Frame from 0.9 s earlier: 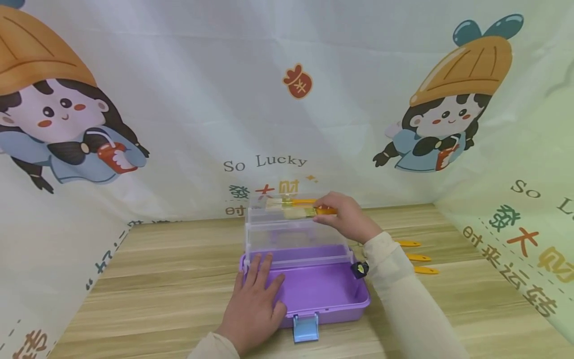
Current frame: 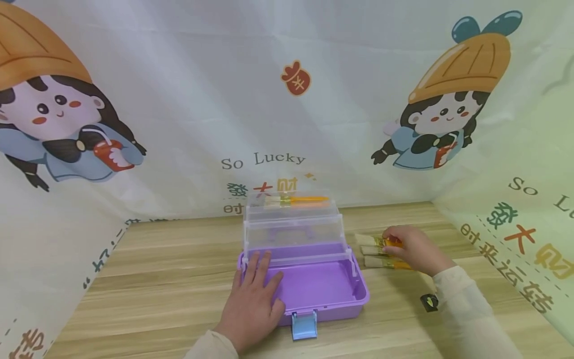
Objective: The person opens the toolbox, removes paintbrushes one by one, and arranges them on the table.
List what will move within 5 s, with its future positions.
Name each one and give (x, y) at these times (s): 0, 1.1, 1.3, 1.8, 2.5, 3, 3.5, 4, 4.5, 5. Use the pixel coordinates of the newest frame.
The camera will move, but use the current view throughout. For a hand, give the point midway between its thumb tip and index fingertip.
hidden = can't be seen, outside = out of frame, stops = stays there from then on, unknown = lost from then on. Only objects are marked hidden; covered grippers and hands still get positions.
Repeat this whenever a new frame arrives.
yellow-handled paintbrush: (384, 241) (391, 275) (425, 279) stops
right hand: (368, 241) (381, 274) (372, 260) (331, 221) (295, 205) (283, 204) stops

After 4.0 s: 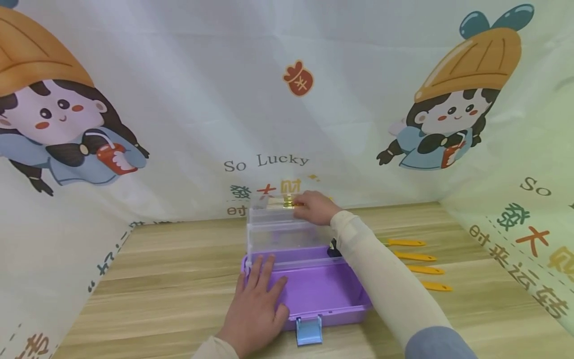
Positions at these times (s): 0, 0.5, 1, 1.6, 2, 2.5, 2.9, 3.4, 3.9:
yellow-handled paintbrush: (296, 203) (296, 203) (297, 203) (298, 202) (298, 201) (298, 201) (298, 201) (298, 198) (309, 193)
right hand: (286, 207) (286, 207) (286, 206) (286, 205) (288, 204) (288, 204) (287, 203) (288, 199) (295, 194)

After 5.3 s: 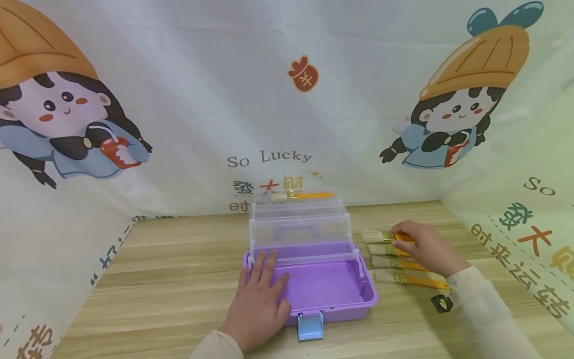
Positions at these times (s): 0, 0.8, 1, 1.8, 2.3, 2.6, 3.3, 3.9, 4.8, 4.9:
yellow-handled paintbrush: (395, 236) (408, 279) (408, 290) (409, 294) (443, 294) stops
right hand: (377, 237) (390, 279) (392, 287) (390, 281) (367, 238) (340, 216) (301, 196) (292, 196) (289, 200) (289, 200)

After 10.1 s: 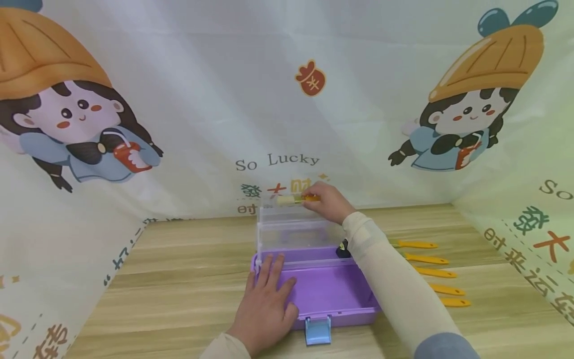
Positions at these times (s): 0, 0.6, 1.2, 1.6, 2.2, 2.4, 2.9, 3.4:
yellow-handled paintbrush: (306, 198) (316, 194) (364, 222) (405, 251) (426, 306) (430, 316) (431, 322) (431, 323)
right hand: (295, 200) (306, 194) (350, 221) (386, 248) (407, 300) (410, 309) (411, 315) (409, 305)

